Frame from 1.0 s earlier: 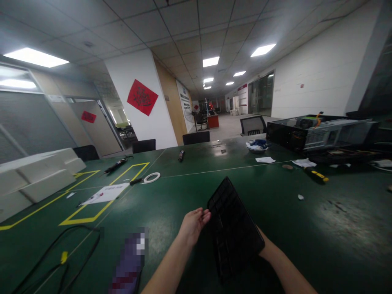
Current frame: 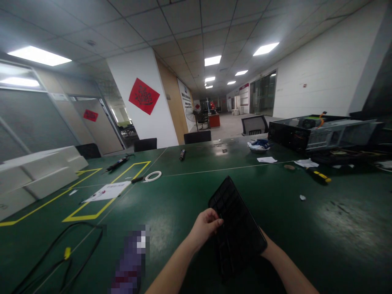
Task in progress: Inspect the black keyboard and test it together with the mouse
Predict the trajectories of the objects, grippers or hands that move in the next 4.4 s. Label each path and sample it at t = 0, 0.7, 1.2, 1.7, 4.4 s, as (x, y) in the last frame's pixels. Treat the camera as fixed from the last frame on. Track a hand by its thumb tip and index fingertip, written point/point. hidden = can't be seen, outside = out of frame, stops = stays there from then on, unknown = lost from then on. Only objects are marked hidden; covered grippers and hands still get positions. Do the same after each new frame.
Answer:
black keyboard-like grid panel: (236, 226) (236, 226) (236, 226) (236, 227) (165, 196)
left hand: (223, 221)/(217, 222) (217, 225)/(219, 223) (212, 216)/(211, 213) (225, 234)/(222, 221) (170, 197)/(166, 199)
right hand: (232, 222)/(229, 219) (232, 222)/(230, 219) (231, 222)/(227, 220) (235, 222)/(231, 218) (235, 237)/(228, 217)

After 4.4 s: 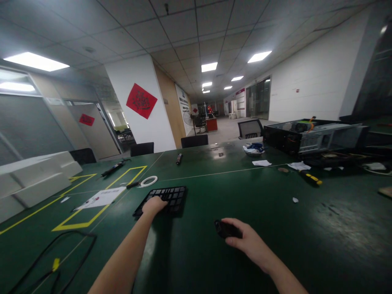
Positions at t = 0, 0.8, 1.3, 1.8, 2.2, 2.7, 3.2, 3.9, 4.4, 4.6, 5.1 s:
black keyboard-like grid panel: (162, 202) (233, 234) stops
left hand: (166, 203)/(162, 205) (221, 237)/(218, 222) (201, 218)/(199, 215) (214, 228)/(214, 227) (215, 233)/(212, 232) (216, 233)/(213, 233) (215, 227)/(212, 237) (214, 230)/(214, 235) (215, 229)/(215, 236) (214, 226)/(212, 234) (215, 226)/(215, 240)
right hand: (230, 241)/(224, 221) (231, 225)/(226, 223) (234, 219)/(227, 219) (229, 223)/(223, 224) (230, 225)/(226, 226) (231, 224)/(229, 224) (234, 221)/(231, 221) (234, 221)/(231, 222) stops

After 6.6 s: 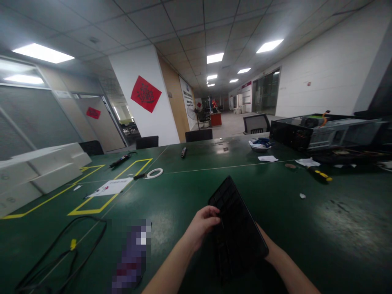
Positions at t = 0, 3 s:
black keyboard-like grid panel: (236, 227) (157, 192)
left hand: (219, 223)/(218, 214) (159, 195)/(157, 197)
right hand: (236, 217)/(234, 220) (237, 233)/(231, 214)

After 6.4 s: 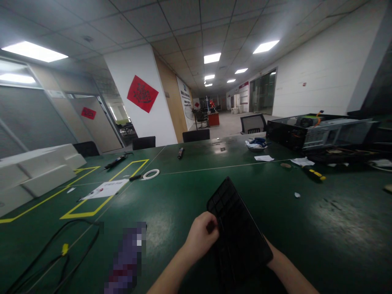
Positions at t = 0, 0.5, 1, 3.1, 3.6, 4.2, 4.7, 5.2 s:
black keyboard-like grid panel: (236, 231) (236, 230) (228, 226) (155, 196) (155, 196) (186, 194) (223, 223) (226, 227)
left hand: (213, 230)/(217, 230) (215, 222)/(214, 217) (214, 229)/(211, 217) (113, 220)/(112, 226) (156, 196)/(153, 200) (182, 199)/(179, 199) (216, 223)/(213, 215) (209, 222)/(209, 212)

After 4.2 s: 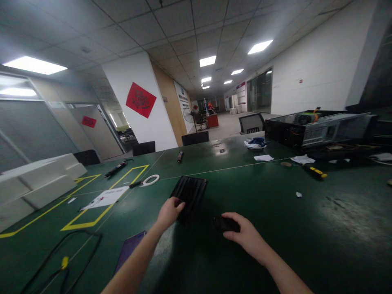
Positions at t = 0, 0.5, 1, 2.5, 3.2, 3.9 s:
black keyboard-like grid panel: (187, 198) (225, 228) (228, 231) (230, 236) stops
left hand: (182, 204)/(180, 204) (217, 228)/(214, 219) (211, 227)/(210, 217) (209, 237)/(214, 236) (212, 229)/(212, 235) (212, 229)/(212, 237)
right hand: (227, 235)/(223, 216) (230, 232)/(225, 222) (232, 216)/(225, 218) (231, 222)/(228, 220) (232, 218)/(229, 219) (231, 218)/(229, 219)

